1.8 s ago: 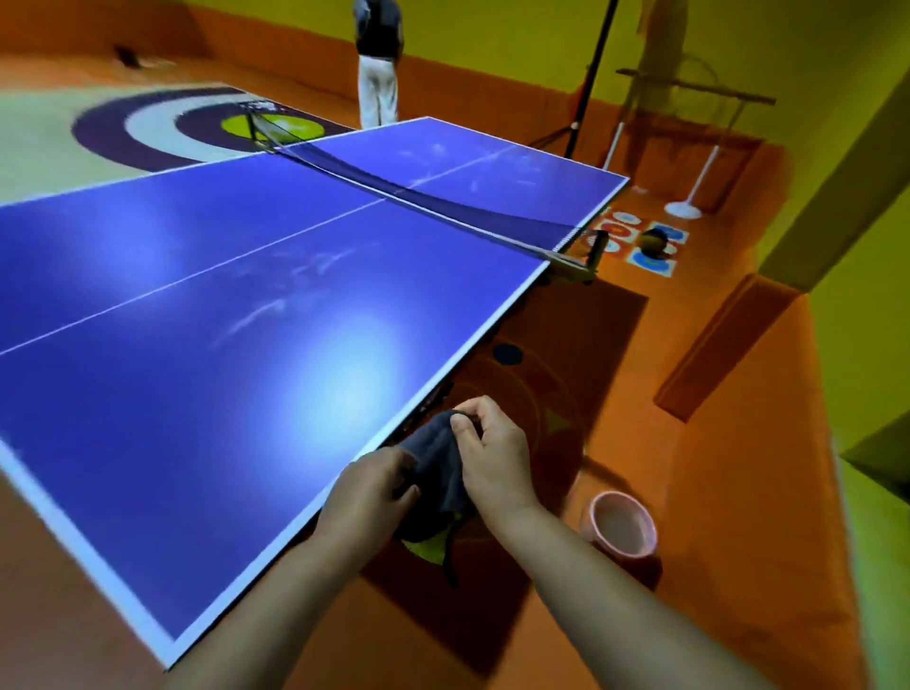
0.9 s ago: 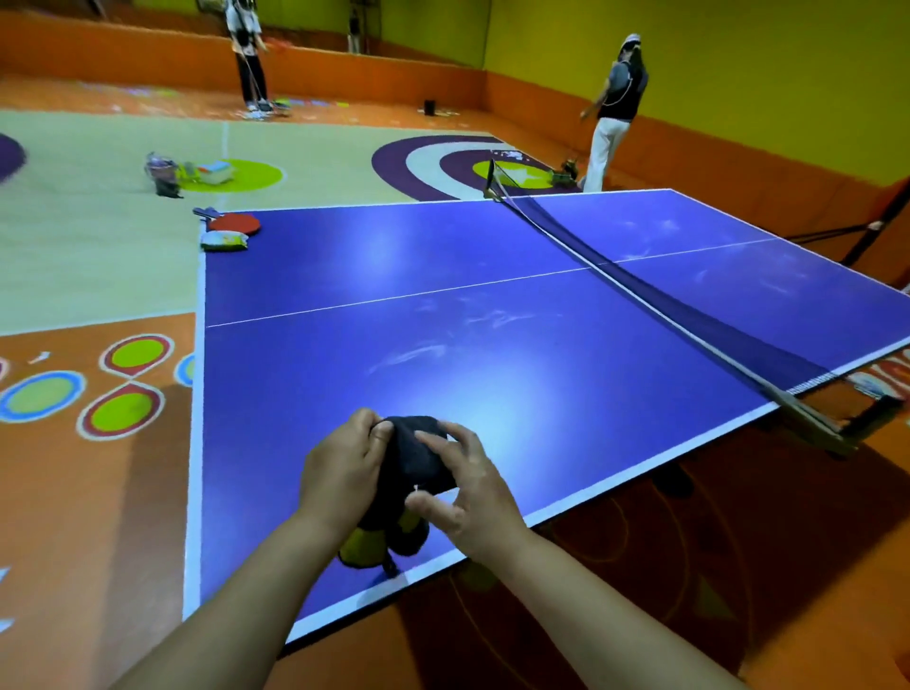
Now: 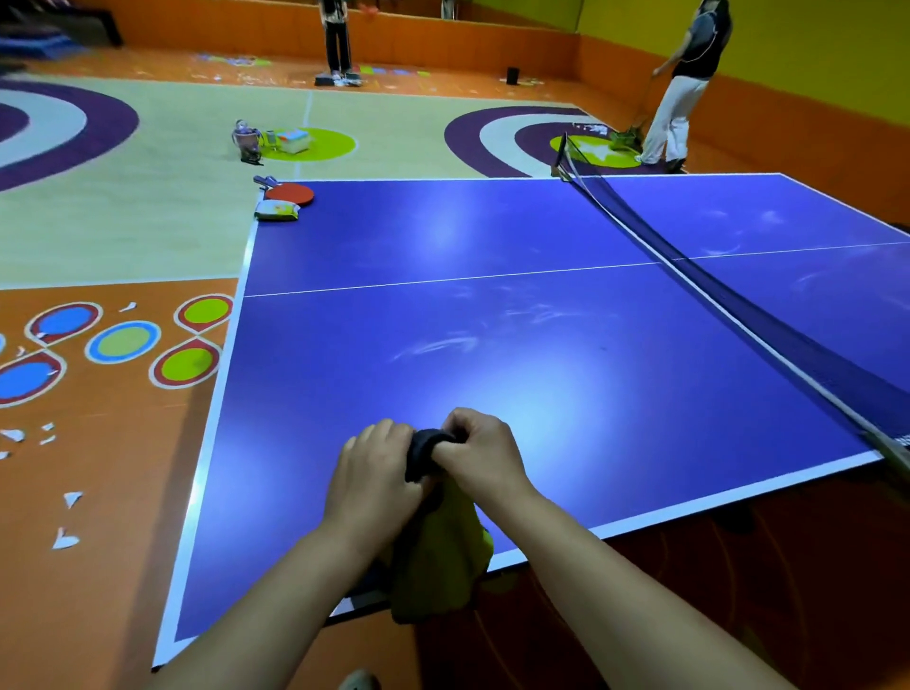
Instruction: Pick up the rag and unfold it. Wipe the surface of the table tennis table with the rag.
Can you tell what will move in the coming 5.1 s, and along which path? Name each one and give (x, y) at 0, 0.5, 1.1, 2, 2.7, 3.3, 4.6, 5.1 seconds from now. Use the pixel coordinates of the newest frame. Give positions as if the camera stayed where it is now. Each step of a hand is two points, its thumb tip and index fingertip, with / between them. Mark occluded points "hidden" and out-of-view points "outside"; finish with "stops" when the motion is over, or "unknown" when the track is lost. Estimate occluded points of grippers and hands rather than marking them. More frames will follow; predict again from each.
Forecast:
yellow-green and gray rag with black trim: (437, 529) (399, 465) (366, 400) (361, 460) (343, 453) (320, 467) (267, 484) (211, 543)
left hand: (424, 468)/(409, 458) (328, 369)/(350, 361) (297, 439)/(305, 436) (297, 454)/(296, 428) (308, 460)/(306, 435) (227, 477)/(231, 463) (121, 564)/(122, 537) (111, 557)/(119, 533)
right hand: (438, 451)/(445, 451) (475, 380)/(456, 374) (430, 437)/(433, 433) (426, 437)/(443, 425) (390, 434)/(393, 424) (289, 475)/(315, 451) (227, 508)/(251, 462) (162, 576)/(198, 516)

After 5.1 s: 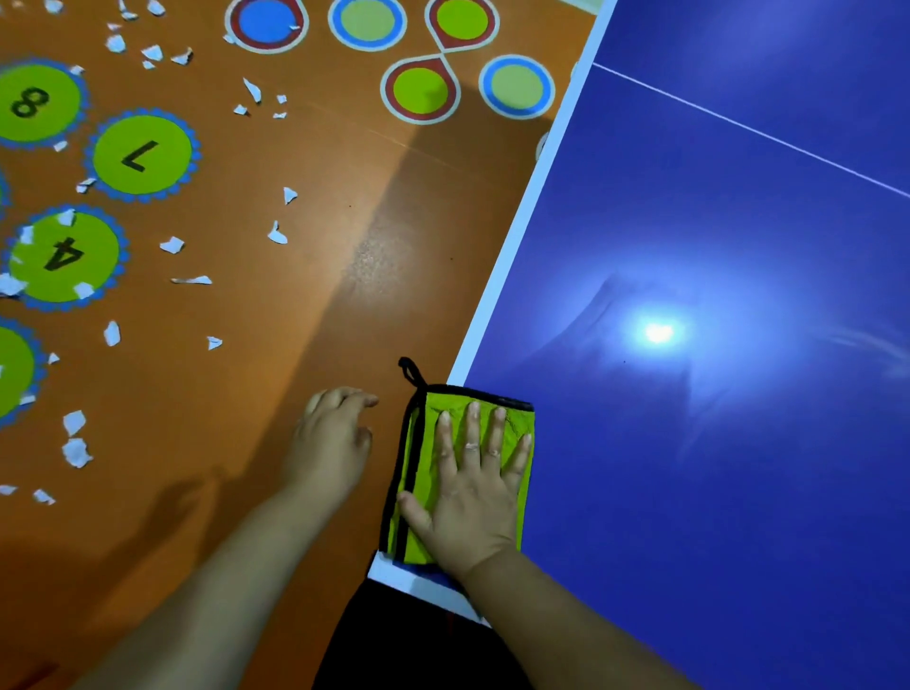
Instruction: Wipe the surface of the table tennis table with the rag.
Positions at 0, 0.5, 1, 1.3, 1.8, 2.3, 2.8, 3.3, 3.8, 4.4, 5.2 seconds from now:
yellow-green and gray rag with black trim: (461, 479) (544, 295) (601, 148) (622, 100) (637, 129) (609, 268) (545, 439) (520, 551) (643, 347) (722, 141) (707, 350)
left hand: (359, 429)/(371, 398) (458, 344)/(460, 303) (579, 254)/(550, 180) (579, 253)/(553, 184) (584, 242)/(553, 191) (572, 231)/(550, 190) (501, 388)/(513, 324) (508, 405)/(516, 351) (609, 328)/(588, 266) (688, 302)/(642, 223) (646, 273)/(619, 238)
right hand: (404, 492)/(451, 423) (496, 293)/(536, 237) (558, 144)/(588, 98) (587, 98)/(608, 53) (603, 127)/(628, 85) (570, 272)/(595, 219) (491, 453)/(524, 383) (483, 583)/(505, 495) (608, 352)/(635, 295) (697, 145)/(711, 101) (671, 361)/(682, 300)

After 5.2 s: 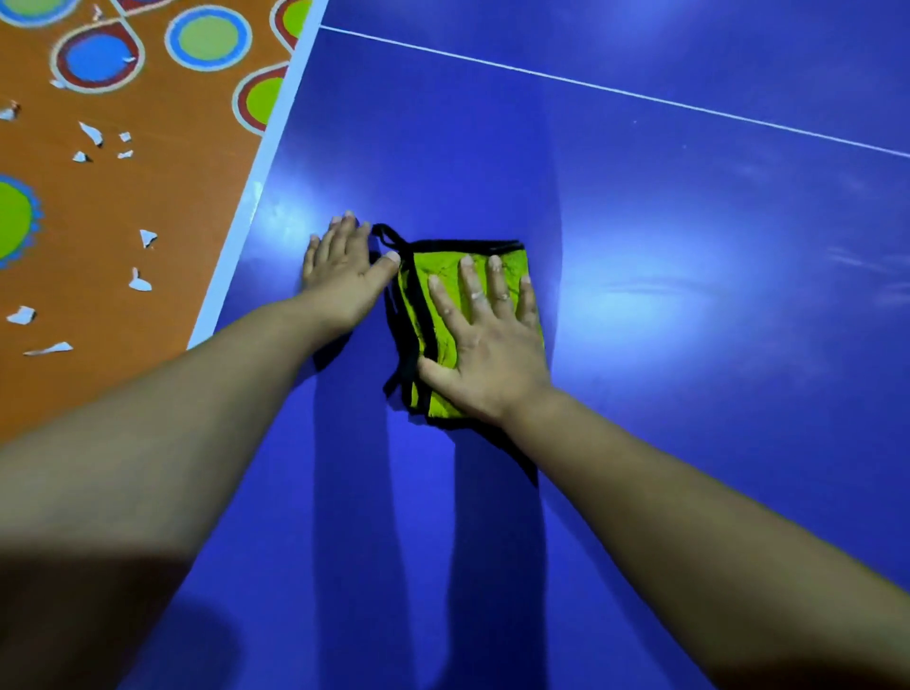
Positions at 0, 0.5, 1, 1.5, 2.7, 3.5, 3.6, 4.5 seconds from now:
yellow-green and gray rag with black trim: (469, 333) (393, 585) outside (491, 467) (563, 118) (558, 433) (548, 493) (594, 532)
left hand: (389, 253)/(360, 217) (318, 469)/(293, 401) (373, 565)/(358, 472) (437, 418)/(411, 346) (540, 273)/(474, 182) (491, 368)/(464, 315) (478, 419)/(449, 363) (534, 467)/(497, 399)
right hand: (419, 356)/(435, 278) (341, 625)/(355, 521) outside/(371, 641) (469, 496)/(474, 407) (540, 124)/(554, 68) (534, 454)/(543, 372) (520, 517)/(532, 431) (548, 556)/(582, 457)

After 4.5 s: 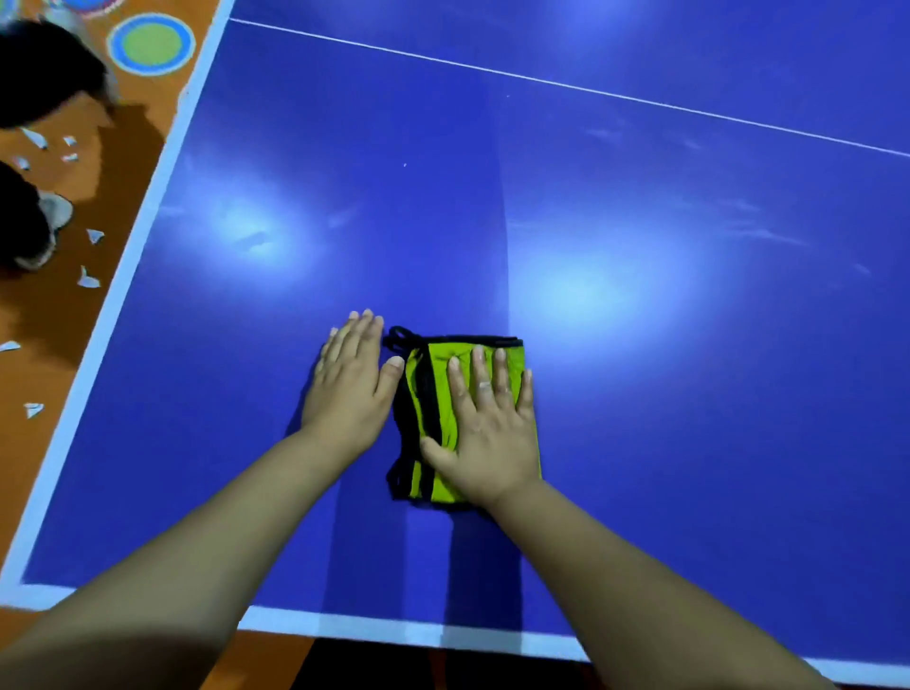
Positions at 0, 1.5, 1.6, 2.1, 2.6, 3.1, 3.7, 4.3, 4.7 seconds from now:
yellow-green and gray rag with black trim: (465, 421) (524, 181) (528, 215) (530, 405) (551, 569) (579, 357) (558, 126) (575, 122) (609, 251)
left hand: (396, 356)/(376, 313) (486, 252)/(430, 194) (484, 241)/(429, 196) (468, 335)/(435, 290) (509, 425)/(477, 373) (533, 301)/(503, 260) (554, 233)/(494, 169) (561, 240)/(497, 166) (550, 249)/(496, 171)
right hand: (424, 440)/(457, 364) (502, 191)/(507, 137) (505, 226)/(510, 169) (505, 423)/(508, 355) (550, 614)/(540, 519) (560, 367)/(573, 301) (538, 132)/(551, 83) (573, 132)/(557, 85) (599, 270)/(588, 212)

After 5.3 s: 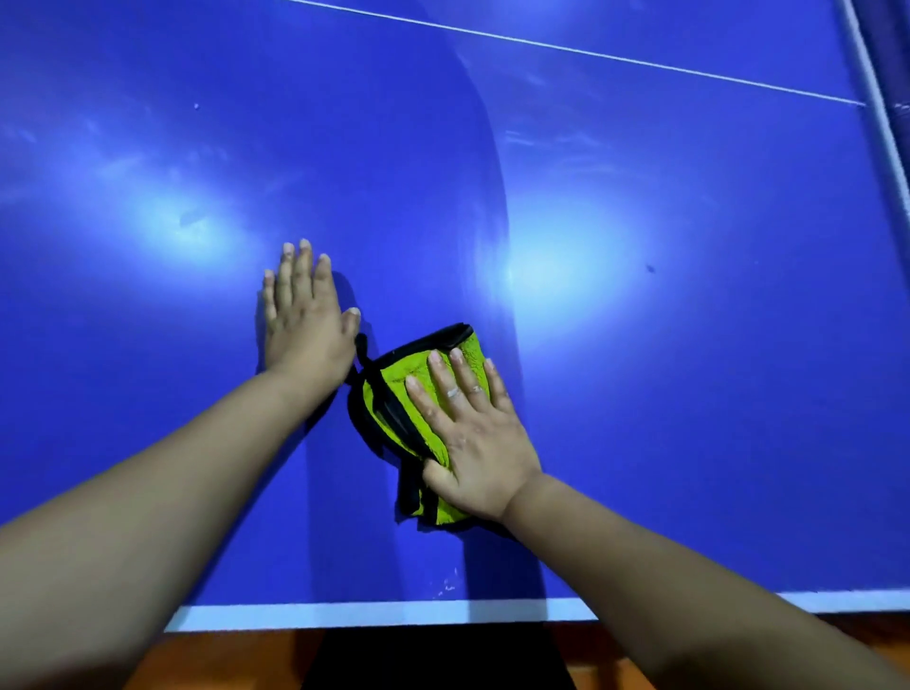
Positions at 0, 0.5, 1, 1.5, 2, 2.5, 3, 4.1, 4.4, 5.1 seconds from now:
yellow-green and gray rag with black trim: (432, 427) (471, 538) (486, 275) (462, 79) (502, 74) (539, 212) (545, 402) (582, 243) (562, 124) (608, 101)
left hand: (346, 302)/(313, 248) (394, 337)/(362, 287) (418, 200)/(375, 174) (467, 221)/(379, 164) (470, 228)/(383, 161) (445, 192)/(382, 168) (405, 358)/(360, 319) (558, 240)/(512, 199) (588, 244)/(515, 193) (593, 274)/(525, 187)
right hand: (427, 460)/(414, 376) (427, 587)/(440, 479) (444, 290)/(451, 223) (436, 85)/(432, 32) (489, 76)/(490, 28) (523, 225)/(515, 169) (519, 425)/(508, 351) (562, 244)/(568, 190) (544, 130)/(551, 78) (606, 108)/(601, 58)

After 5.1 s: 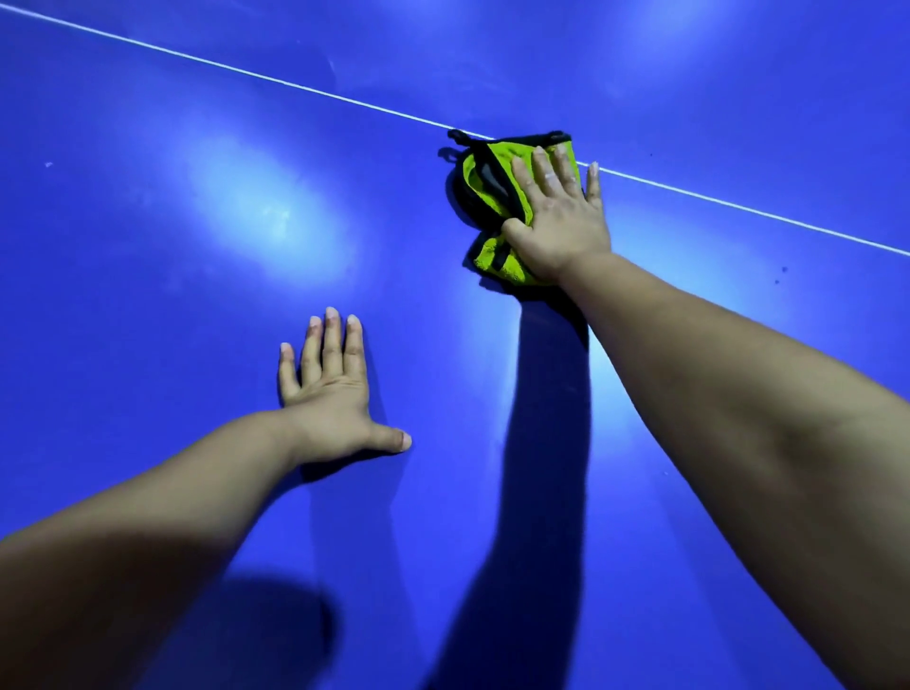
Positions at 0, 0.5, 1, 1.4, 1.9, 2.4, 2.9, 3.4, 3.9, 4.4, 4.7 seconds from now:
yellow-green and gray rag with black trim: (520, 211) (479, 422) outside outside (490, 635) (591, 287) (623, 179) (658, 310) (637, 604) outside outside
left hand: (414, 440)/(347, 312) (405, 438)/(365, 331) (265, 641)/(244, 563) outside/(275, 639) (427, 531)/(398, 456) (540, 356)/(472, 311) (563, 394)/(474, 309) (570, 401)/(481, 314) (519, 455)/(464, 369) outside/(464, 610) outside/(473, 615)
right hand: (511, 220)/(519, 157) (448, 451)/(451, 369) outside/(364, 655) outside (425, 645)/(478, 535) (548, 286)/(582, 223) (607, 179)/(611, 125) (637, 321)/(639, 252) (613, 624)/(616, 519) outside outside

